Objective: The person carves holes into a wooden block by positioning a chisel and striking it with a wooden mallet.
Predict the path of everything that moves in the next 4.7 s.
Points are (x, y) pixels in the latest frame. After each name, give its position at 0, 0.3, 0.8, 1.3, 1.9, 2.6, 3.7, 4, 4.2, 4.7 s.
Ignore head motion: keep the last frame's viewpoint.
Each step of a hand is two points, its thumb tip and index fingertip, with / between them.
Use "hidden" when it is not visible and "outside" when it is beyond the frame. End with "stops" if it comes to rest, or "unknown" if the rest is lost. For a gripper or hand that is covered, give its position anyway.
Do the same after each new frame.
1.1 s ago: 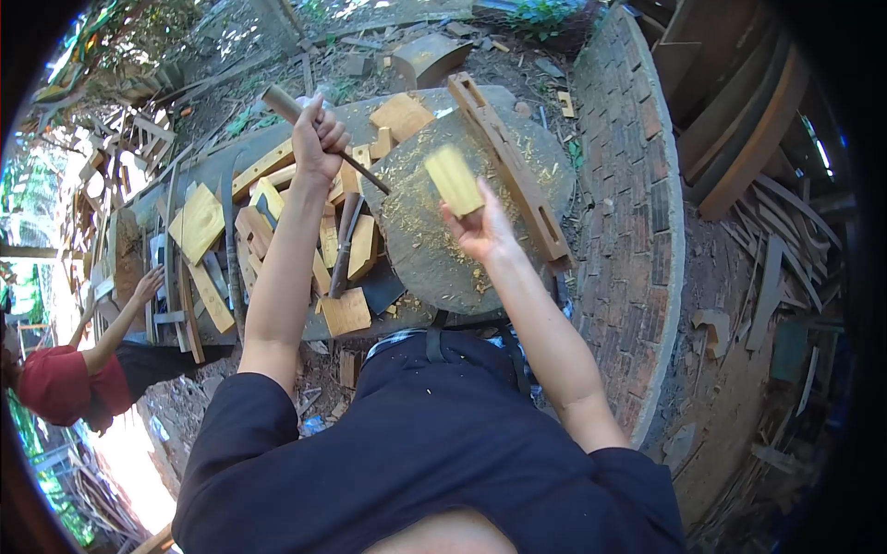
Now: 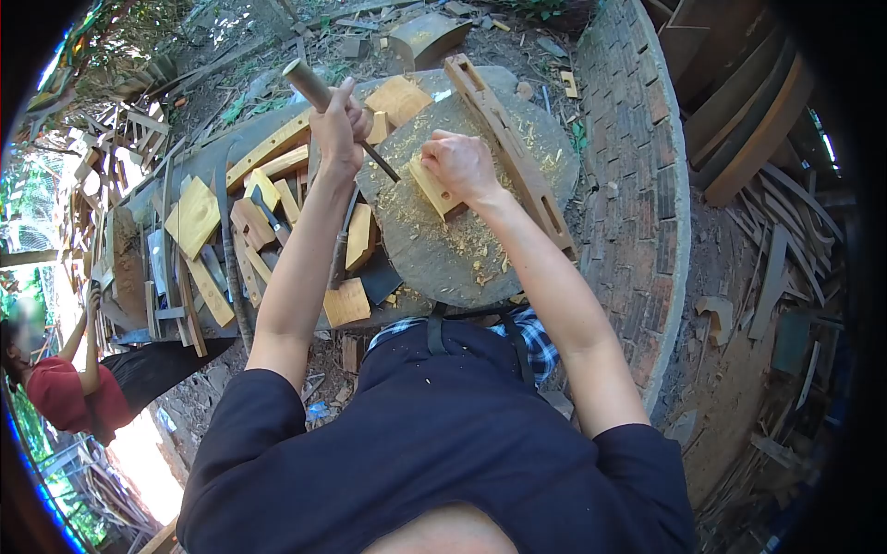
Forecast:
wooden-handled chisel: (345, 123) (343, 124) (339, 125) (349, 117) (421, 90) (453, 87) (451, 84) (448, 96) (443, 93) (441, 88)
long slotted wooden beam mallet: (510, 155) (510, 155) (510, 155) (510, 155) (510, 155) (514, 158) (542, 54) (578, 70) (577, 83) (504, 139)
right hand: (425, 156)/(429, 154) (421, 164)/(426, 163) (450, 168)/(465, 141) (435, 207)/(460, 167) (470, 226)/(474, 201) (509, 195)/(521, 177) (575, 153)/(592, 122) (610, 137)/(628, 113) (577, 162)/(591, 133) (483, 204)/(518, 162)

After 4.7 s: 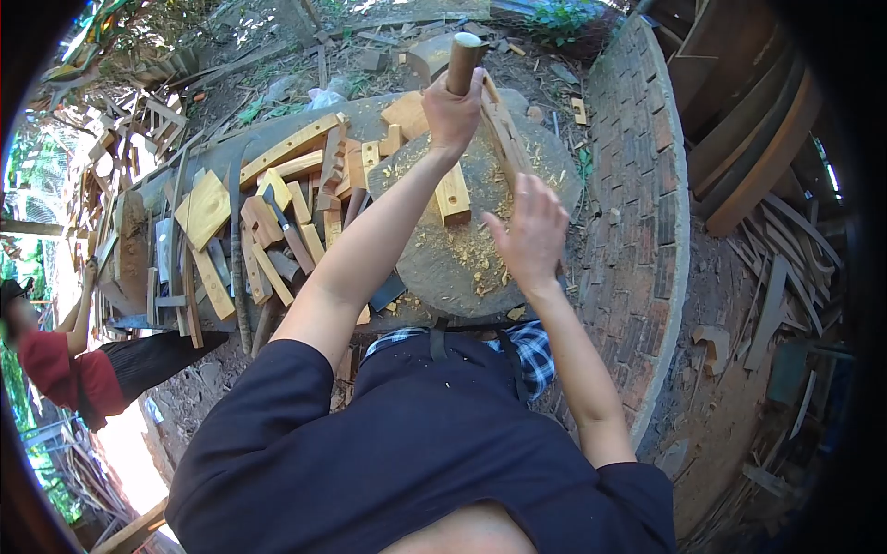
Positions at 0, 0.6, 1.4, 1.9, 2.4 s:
wooden-handled chisel: (456, 102) (436, 102) (364, 170) (436, 168) (425, 186)
small yellow wooden block with holes: (452, 193) (446, 188) (461, 204) (482, 200) (470, 213)
left hand: (480, 68)/(471, 88) (452, 69)/(446, 80) (376, 120)/(371, 134) (448, 170)/(442, 150) (453, 506)/(498, 478)
right hand: (488, 216)/(524, 177) (439, 202)/(467, 165) (483, 193)/(474, 195) (472, 220)/(527, 184) (466, 235)/(490, 199)

